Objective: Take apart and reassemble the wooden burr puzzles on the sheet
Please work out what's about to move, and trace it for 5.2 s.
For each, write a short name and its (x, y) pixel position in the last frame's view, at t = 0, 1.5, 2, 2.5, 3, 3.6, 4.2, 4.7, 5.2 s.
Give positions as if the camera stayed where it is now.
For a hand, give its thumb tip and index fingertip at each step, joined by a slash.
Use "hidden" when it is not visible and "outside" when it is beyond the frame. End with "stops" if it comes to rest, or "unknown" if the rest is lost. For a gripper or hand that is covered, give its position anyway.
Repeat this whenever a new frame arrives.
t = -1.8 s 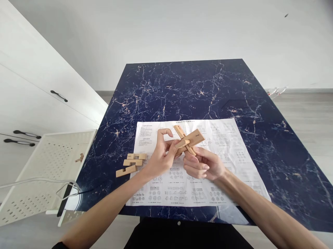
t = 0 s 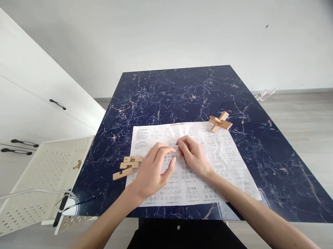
notched wooden bar marked 3: (133, 159) (172, 143) (169, 144) (170, 143) (170, 143) (173, 140) (160, 138) (146, 139) (147, 135)
notched wooden bar marked 2: (130, 165) (171, 148) (169, 149) (170, 149) (170, 149) (170, 149) (170, 149) (171, 143) (170, 144)
notched wooden bar marked 1: (123, 174) (167, 155) (168, 155) (166, 158) stops
left hand: (174, 160)/(176, 153) (174, 167)/(170, 139) (164, 156)/(160, 152) (166, 162)/(160, 154) (166, 161)/(161, 154) (163, 153)/(158, 150) (151, 133)/(156, 140) (144, 127)/(149, 137) (154, 135)/(158, 133)
right hand: (178, 140)/(178, 148) (180, 141)/(180, 147) (176, 144)/(174, 142) (178, 141)/(174, 143) (180, 141)/(174, 143) (180, 140)/(176, 139) (171, 154)/(169, 146) (174, 145)/(172, 142) (170, 156)/(167, 155)

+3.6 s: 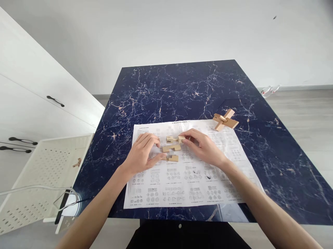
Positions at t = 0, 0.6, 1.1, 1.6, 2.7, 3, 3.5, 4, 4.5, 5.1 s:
notched wooden bar marked 3: (175, 139) (162, 137) (147, 139) (149, 134) (155, 136) (155, 136) (165, 150) (181, 134) (182, 131) (171, 143)
notched wooden bar marked 1: (170, 158) (170, 158) (170, 158) (167, 156) (169, 160) (169, 161) (168, 161) (170, 160) (165, 142) (165, 136)
left hand: (165, 153)/(159, 149) (152, 132)/(158, 139) (144, 125)/(150, 136) (156, 133)/(159, 131) (156, 134)/(161, 135) (158, 139)/(162, 137) (168, 153)/(175, 148) (173, 167)/(168, 158) (164, 146)/(164, 142) (168, 148)/(171, 132)
right hand: (182, 139)/(179, 138) (173, 154)/(171, 145) (176, 145)/(174, 141) (172, 156)/(169, 155) (170, 162)/(171, 157) (169, 164)/(170, 157) (173, 157)/(167, 143) (188, 136)/(186, 134) (190, 132)/(188, 132) (177, 145)/(178, 146)

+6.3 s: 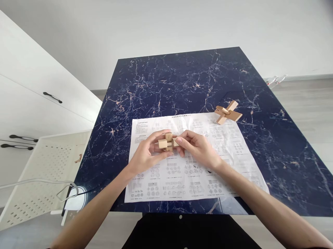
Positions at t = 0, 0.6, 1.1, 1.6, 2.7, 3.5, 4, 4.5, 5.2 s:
notched wooden bar marked 3: (168, 143) (170, 143) (167, 144) (167, 144) (168, 144) (162, 139) stops
notched wooden bar marked 1: (169, 138) (171, 151) (168, 152) (170, 152) (170, 152) (164, 145) (161, 143) (163, 144) (164, 146)
left hand: (174, 156)/(172, 132) (173, 150)/(174, 137) (168, 144)/(171, 139) (178, 164)/(176, 136) (177, 164)/(175, 138) (172, 155)/(169, 134) (170, 151)/(165, 131) (173, 153)/(166, 131) (174, 155)/(168, 131)
right hand: (174, 138)/(180, 146) (175, 134)/(179, 148) (173, 139)/(180, 154) (174, 137)/(180, 157) (173, 138)/(180, 156) (182, 131)/(186, 143) (176, 140)/(178, 140) (175, 140)/(171, 140) (178, 141)/(177, 149)

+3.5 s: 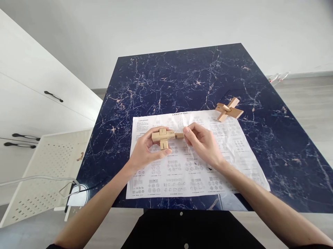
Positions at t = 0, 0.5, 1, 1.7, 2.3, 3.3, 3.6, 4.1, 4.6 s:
notched wooden bar marked 3: (163, 136) (160, 133) (162, 134) (161, 134) (166, 138) (167, 138) (170, 141) (171, 142) (168, 140)
notched wooden bar marked 2: (178, 136) (177, 137) (177, 137) (175, 140) (176, 146) (175, 143) (174, 147) (173, 147) (170, 144)
notched wooden bar marked 1: (164, 142) (161, 140) (163, 141) (164, 142) (168, 148) (170, 148) (172, 150) stops
left hand: (173, 152)/(169, 131) (170, 148)/(165, 128) (173, 150)/(166, 128) (175, 151)/(168, 128) (178, 158)/(174, 132) (175, 153)/(172, 131) (177, 156)/(175, 133) (177, 156)/(176, 135) (178, 160)/(175, 134)
right hand: (183, 128)/(187, 140) (176, 138)/(178, 138) (175, 137)/(172, 138) (179, 138)/(178, 145) (179, 144)/(177, 146) (174, 143)/(174, 136) (173, 144)/(173, 138) (170, 147)/(171, 140) (174, 141)/(174, 141)

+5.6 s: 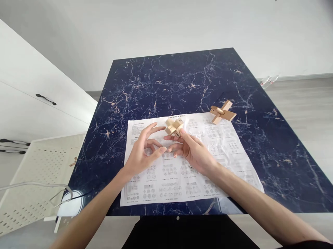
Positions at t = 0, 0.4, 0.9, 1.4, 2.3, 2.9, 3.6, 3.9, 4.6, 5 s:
notched wooden bar marked 3: (174, 127) (205, 118) (205, 122) stops
notched wooden bar marked 2: (176, 131) (204, 120) stops
notched wooden bar marked 1: (173, 128) (204, 115) (204, 117) stops
left hand: (166, 147)/(159, 123) (164, 143)/(161, 129) (161, 139)/(161, 134) (157, 136)/(158, 137) (157, 136)/(157, 137) stops
right hand: (179, 129)/(168, 135) (196, 118)/(191, 122) (178, 129)/(180, 137) (177, 129)/(180, 137) (177, 130)/(179, 137) (178, 130)/(180, 137) (177, 131)/(179, 137) (177, 131)/(180, 136) (177, 130)/(180, 136) (185, 125)/(185, 133)

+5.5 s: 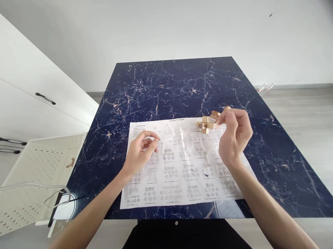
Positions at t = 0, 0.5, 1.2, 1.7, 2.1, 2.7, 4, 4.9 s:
flat-plank wooden burr puzzle: (217, 116) (220, 114) (229, 111) (226, 108) (196, 129) (175, 145) (163, 151) (164, 153)
left hand: (160, 140)/(158, 141) (159, 140)/(157, 141) (161, 141)/(158, 142) (161, 141)/(158, 142) (164, 143)/(162, 144) (167, 147)/(162, 160) (176, 168)/(170, 136) (174, 169)/(171, 139)
right hand: (232, 113)/(224, 123) (219, 116)/(215, 111) (226, 110)/(227, 107) (237, 105)/(237, 101) (204, 124)/(203, 121) (179, 147)/(176, 141) (171, 149)/(171, 149) (171, 153)/(171, 153)

